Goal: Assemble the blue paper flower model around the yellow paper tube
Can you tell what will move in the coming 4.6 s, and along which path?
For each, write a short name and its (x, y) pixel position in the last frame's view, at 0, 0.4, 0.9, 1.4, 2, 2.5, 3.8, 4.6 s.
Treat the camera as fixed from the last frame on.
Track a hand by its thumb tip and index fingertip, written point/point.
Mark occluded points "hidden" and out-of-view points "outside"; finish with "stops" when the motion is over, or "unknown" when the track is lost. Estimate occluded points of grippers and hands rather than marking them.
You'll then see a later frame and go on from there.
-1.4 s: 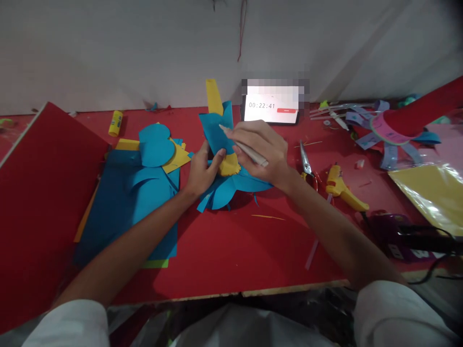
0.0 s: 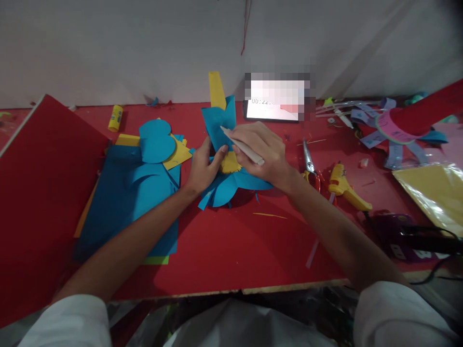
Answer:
white pen: (242, 146) (243, 145) (240, 146) (245, 143) (239, 146) (250, 143) (260, 131) (255, 135)
left hand: (226, 149)/(223, 147) (227, 149)/(224, 145) (227, 149)/(224, 146) (227, 150)/(224, 146) (227, 150)/(224, 145) (227, 148)/(224, 147) (224, 148)/(224, 140) (218, 143)/(225, 130)
right hand: (235, 152)/(225, 138) (232, 152)/(224, 138) (234, 151)/(223, 137) (236, 149)/(228, 135) (233, 151)/(220, 138) (237, 147)/(230, 134) (248, 136)/(238, 132) (243, 139)/(233, 134)

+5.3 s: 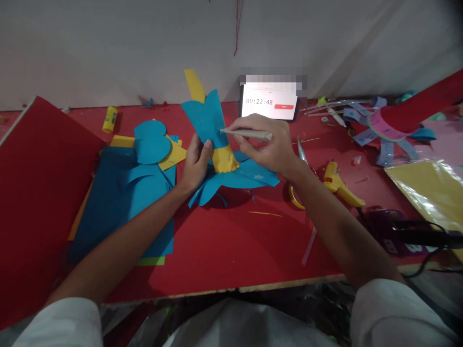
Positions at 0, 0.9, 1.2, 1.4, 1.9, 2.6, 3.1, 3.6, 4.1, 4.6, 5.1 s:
white pen: (246, 133) (252, 129) (249, 131) (248, 131) (249, 131) (250, 129) (250, 128) (252, 129) (248, 130) (257, 121) (236, 148)
left hand: (210, 142)/(215, 134) (218, 148)/(218, 135) (218, 148)/(219, 134) (219, 148)/(220, 133) (218, 148)/(219, 130) (219, 149)/(219, 134) (219, 148)/(219, 134) (219, 148)/(220, 134) (219, 148)/(219, 134) (224, 153)/(222, 136) (224, 156)/(220, 132)
right hand: (235, 139)/(227, 135) (239, 134)/(232, 132) (236, 135)/(231, 131) (238, 135)/(230, 131) (235, 137)/(231, 133) (237, 134)/(232, 132) (238, 133)/(233, 131) (238, 133)/(234, 134) (237, 134)/(231, 131) (245, 127)/(237, 121) (227, 154)/(221, 149)

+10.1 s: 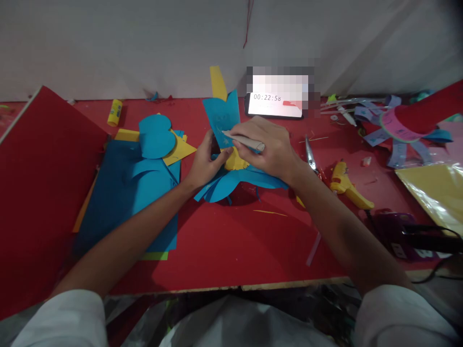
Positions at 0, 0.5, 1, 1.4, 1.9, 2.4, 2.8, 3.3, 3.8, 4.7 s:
blue and yellow paper flower model: (233, 153) (233, 152) (234, 152) (233, 152) (233, 152) (233, 151) (229, 150) (231, 142) (227, 149) (235, 153)
white pen: (244, 140) (247, 136) (248, 138) (251, 134) (256, 132) (272, 103) (254, 114) (257, 109) (252, 119) (254, 106)
left hand: (232, 154)/(228, 129) (232, 154)/(228, 131) (232, 155)/(227, 130) (232, 154)/(227, 131) (232, 154)/(228, 130) (231, 152)/(227, 133) (223, 145)/(218, 143) (229, 147)/(224, 126) (229, 149)/(219, 123) (235, 157)/(233, 130)
right hand: (234, 146)/(226, 137) (236, 144)/(226, 132) (239, 142)/(229, 136) (239, 139)/(230, 131) (244, 135)/(239, 132) (254, 117)/(246, 110) (230, 155)/(238, 122) (230, 143)/(246, 124) (237, 134)/(238, 127) (230, 140)/(243, 109)

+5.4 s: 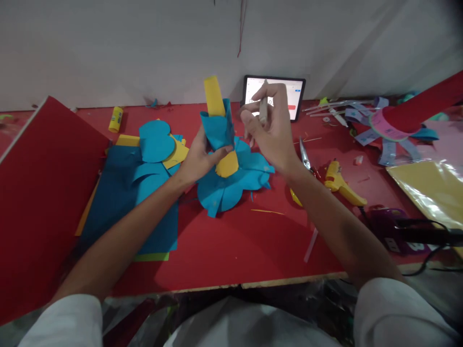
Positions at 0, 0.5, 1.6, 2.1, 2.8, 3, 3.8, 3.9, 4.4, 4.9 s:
white pen: (263, 104) (260, 103) (281, 99) (272, 117) (250, 135) (243, 139) (244, 143) (244, 143) (267, 123) (275, 130)
left hand: (232, 150)/(225, 130) (236, 149)/(228, 130) (236, 136)/(228, 119) (229, 127)/(224, 122) (227, 123)/(224, 122) (227, 124)/(225, 125) (230, 129)/(223, 124) (229, 127)/(222, 126) (228, 127)/(223, 119) (225, 122)/(223, 116)
right hand: (240, 117)/(250, 102) (233, 137)/(249, 106) (269, 102)/(255, 92) (257, 118)/(242, 118) (243, 140)/(233, 133) (236, 144)/(223, 136) (237, 143)/(226, 141) (235, 144)/(227, 141) (257, 122)/(249, 115) (263, 117)/(258, 130)

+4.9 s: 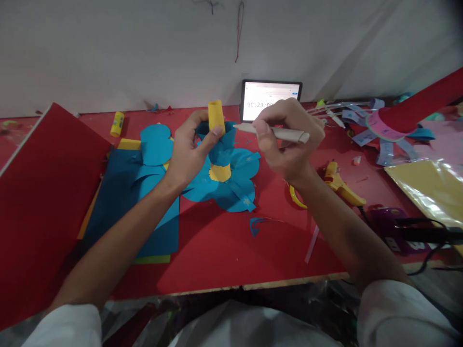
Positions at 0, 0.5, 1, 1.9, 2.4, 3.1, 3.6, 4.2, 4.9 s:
blue and yellow paper flower model: (220, 163) (219, 163) (222, 162) (222, 161) (225, 162) (225, 165) (221, 161) (226, 169) (226, 171)
white pen: (272, 132) (276, 133) (290, 152) (277, 168) (253, 175) (253, 174) (270, 172) (248, 182) (244, 186)
left hand: (224, 126)/(222, 120) (230, 131)/(219, 121) (230, 135)/(212, 99) (222, 171)/(209, 156) (218, 175)/(216, 156) unknown
right hand: (260, 120)/(256, 133) (266, 119)/(259, 137) (282, 153)/(267, 141) (267, 165)/(262, 169) (243, 183)/(239, 175) (245, 182)/(236, 177) (262, 170)/(251, 165) (241, 184)/(243, 184) (236, 189)/(239, 188)

